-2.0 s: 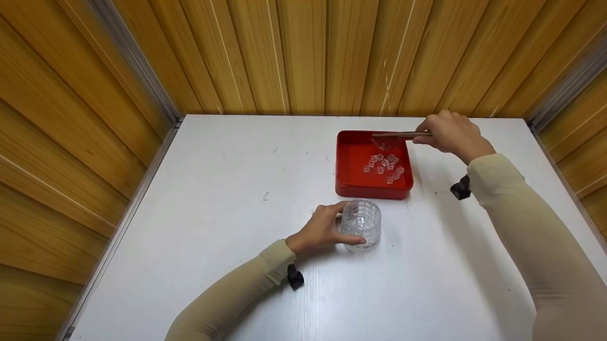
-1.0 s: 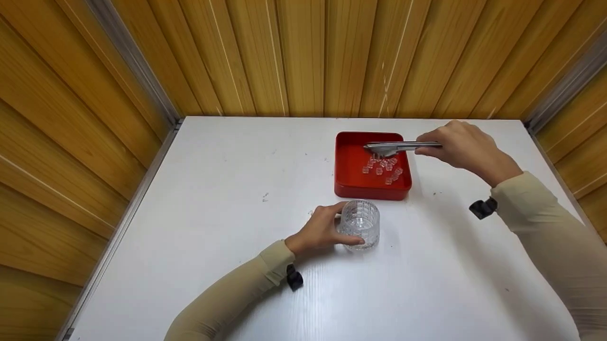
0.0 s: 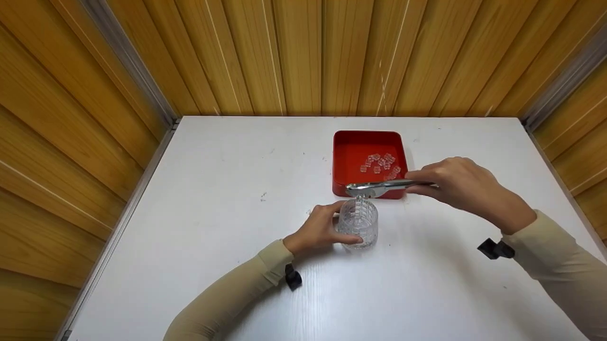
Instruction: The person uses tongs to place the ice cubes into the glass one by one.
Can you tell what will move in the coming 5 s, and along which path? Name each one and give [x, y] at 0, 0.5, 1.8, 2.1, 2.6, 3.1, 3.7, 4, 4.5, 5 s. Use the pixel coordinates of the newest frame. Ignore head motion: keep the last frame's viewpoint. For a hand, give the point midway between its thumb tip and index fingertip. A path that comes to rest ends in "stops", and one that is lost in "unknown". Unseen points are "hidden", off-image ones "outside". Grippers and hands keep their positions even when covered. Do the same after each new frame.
metal tongs: [389, 187] [387, 191] [391, 191] [397, 174] [400, 158] [400, 157] [399, 162] stops
right hand: [412, 193] [409, 200] [414, 199] [423, 186] [428, 170] [424, 166] [423, 171] stops

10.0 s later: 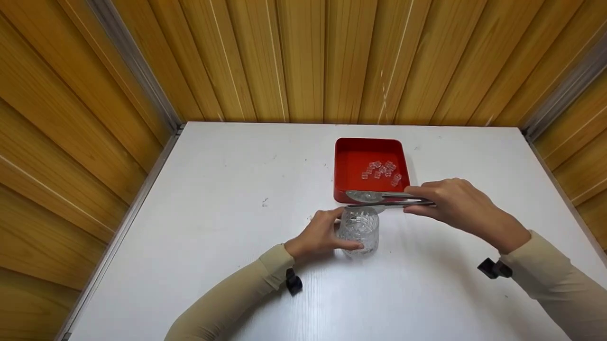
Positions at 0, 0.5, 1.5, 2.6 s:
metal tongs: [388, 199] [391, 193] [386, 162] [385, 161]
right hand: [409, 209] [412, 202] [406, 170] [404, 170]

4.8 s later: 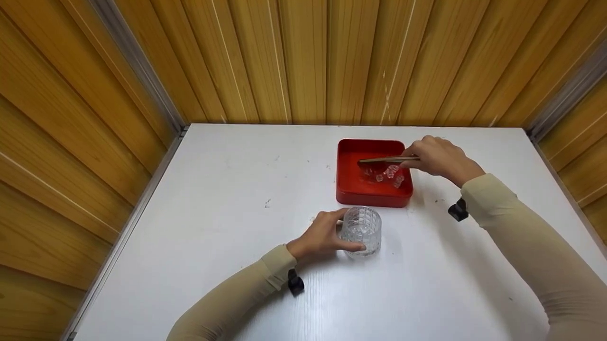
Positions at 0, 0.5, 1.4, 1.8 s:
right hand: [408, 171] [412, 168] [422, 173] [424, 177]

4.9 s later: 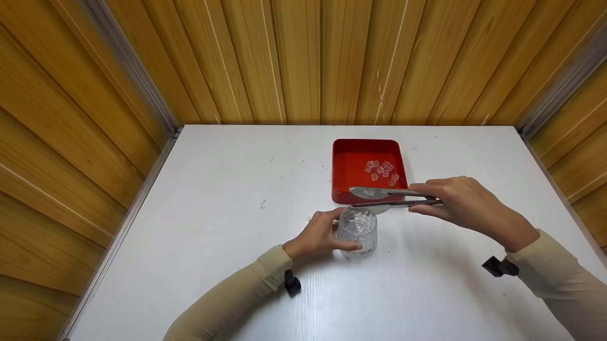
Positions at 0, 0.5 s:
metal tongs: [393, 198] [403, 177]
right hand: [415, 207] [428, 191]

